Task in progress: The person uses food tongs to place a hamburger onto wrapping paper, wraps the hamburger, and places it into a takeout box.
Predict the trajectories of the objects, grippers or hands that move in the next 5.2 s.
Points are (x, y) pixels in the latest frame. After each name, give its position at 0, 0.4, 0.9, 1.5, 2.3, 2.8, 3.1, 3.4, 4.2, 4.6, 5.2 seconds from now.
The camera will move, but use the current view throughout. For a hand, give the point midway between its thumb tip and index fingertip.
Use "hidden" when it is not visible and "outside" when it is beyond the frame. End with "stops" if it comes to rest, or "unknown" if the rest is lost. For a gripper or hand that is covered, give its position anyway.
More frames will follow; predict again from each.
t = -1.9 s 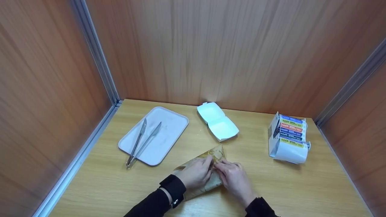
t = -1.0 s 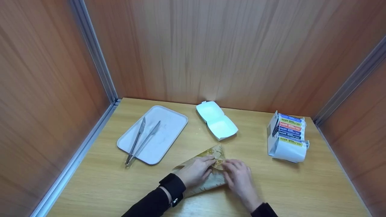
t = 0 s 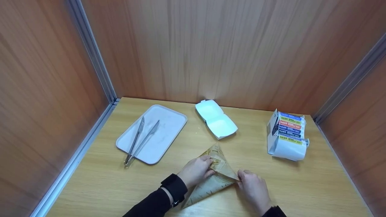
left hand: (210, 167) (210, 168) (212, 164) (208, 145) (209, 145) (210, 145) (210, 146) (209, 146) (207, 145) (208, 144) (214, 163)
right hand: (235, 182) (238, 181) (210, 164) (210, 167) (210, 169) (210, 170) (210, 170) (211, 171) stops

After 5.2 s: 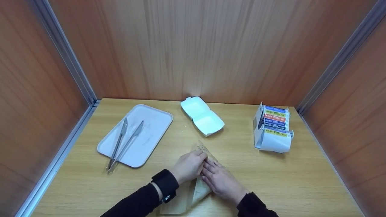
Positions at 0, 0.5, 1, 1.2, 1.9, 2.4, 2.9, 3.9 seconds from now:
left hand: (202, 162) (197, 164) (167, 207) (163, 216) (165, 205) (170, 199) (181, 194) (188, 177)

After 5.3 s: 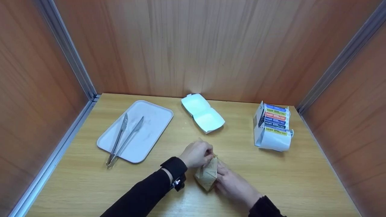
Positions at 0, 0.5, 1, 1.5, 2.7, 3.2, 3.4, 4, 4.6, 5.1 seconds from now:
hamburger in brown wrapping paper: (207, 170) (206, 170) (206, 169) (204, 168) (202, 164) (202, 165) (202, 165) (200, 164) stops
left hand: (209, 157) (210, 156) (208, 154) (207, 153) (182, 152) (183, 156) (182, 157) (181, 155) (180, 152) (207, 162)
right hand: (210, 177) (209, 167) (207, 168) (205, 165) (204, 169) stops

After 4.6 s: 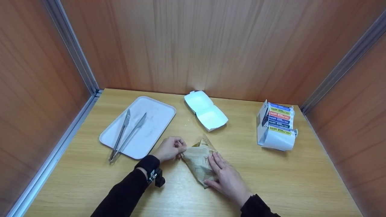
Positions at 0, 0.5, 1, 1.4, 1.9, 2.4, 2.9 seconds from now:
left hand: (183, 149) (210, 160) stops
right hand: (204, 169) (206, 168) (211, 167) (208, 167) (214, 161) (263, 134) (266, 130)

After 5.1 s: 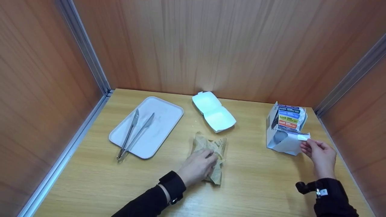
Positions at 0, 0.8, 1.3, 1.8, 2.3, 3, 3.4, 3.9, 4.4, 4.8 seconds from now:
yellow label sticker: (303, 137) (354, 146) (330, 135) (257, 136) (226, 150) (222, 153) stops
right hand: (305, 139) (353, 149) (331, 136) (255, 142) (223, 155) (217, 159) (217, 158) (219, 152) stops

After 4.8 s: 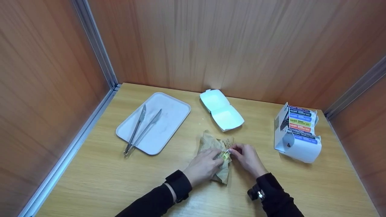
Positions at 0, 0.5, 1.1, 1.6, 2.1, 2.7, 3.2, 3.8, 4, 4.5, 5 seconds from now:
hamburger in brown wrapping paper: (216, 157) (216, 158) (216, 157) (216, 157) (215, 157) (215, 157) (206, 152) (199, 149) (198, 149) (194, 147) (193, 146)
white foam takeout box: (221, 110) (221, 110) (221, 110) (221, 110) (221, 110) (221, 110) (221, 110) (225, 117) (231, 121) (233, 142) (230, 148)
yellow label sticker: (227, 154) (227, 155) (226, 155) (226, 154) (227, 152) (225, 154) (217, 147) (209, 143) (208, 142) (204, 142) (204, 140)
left hand: (219, 165) (219, 166) (219, 166) (218, 165) (220, 161) (218, 160) (209, 155) (202, 151) (200, 150) (193, 149) (194, 139)
right hand: (227, 151) (230, 147) (229, 150) (227, 150) (227, 151) (221, 152) (227, 134) (230, 138) (227, 145) (220, 169) (217, 178)

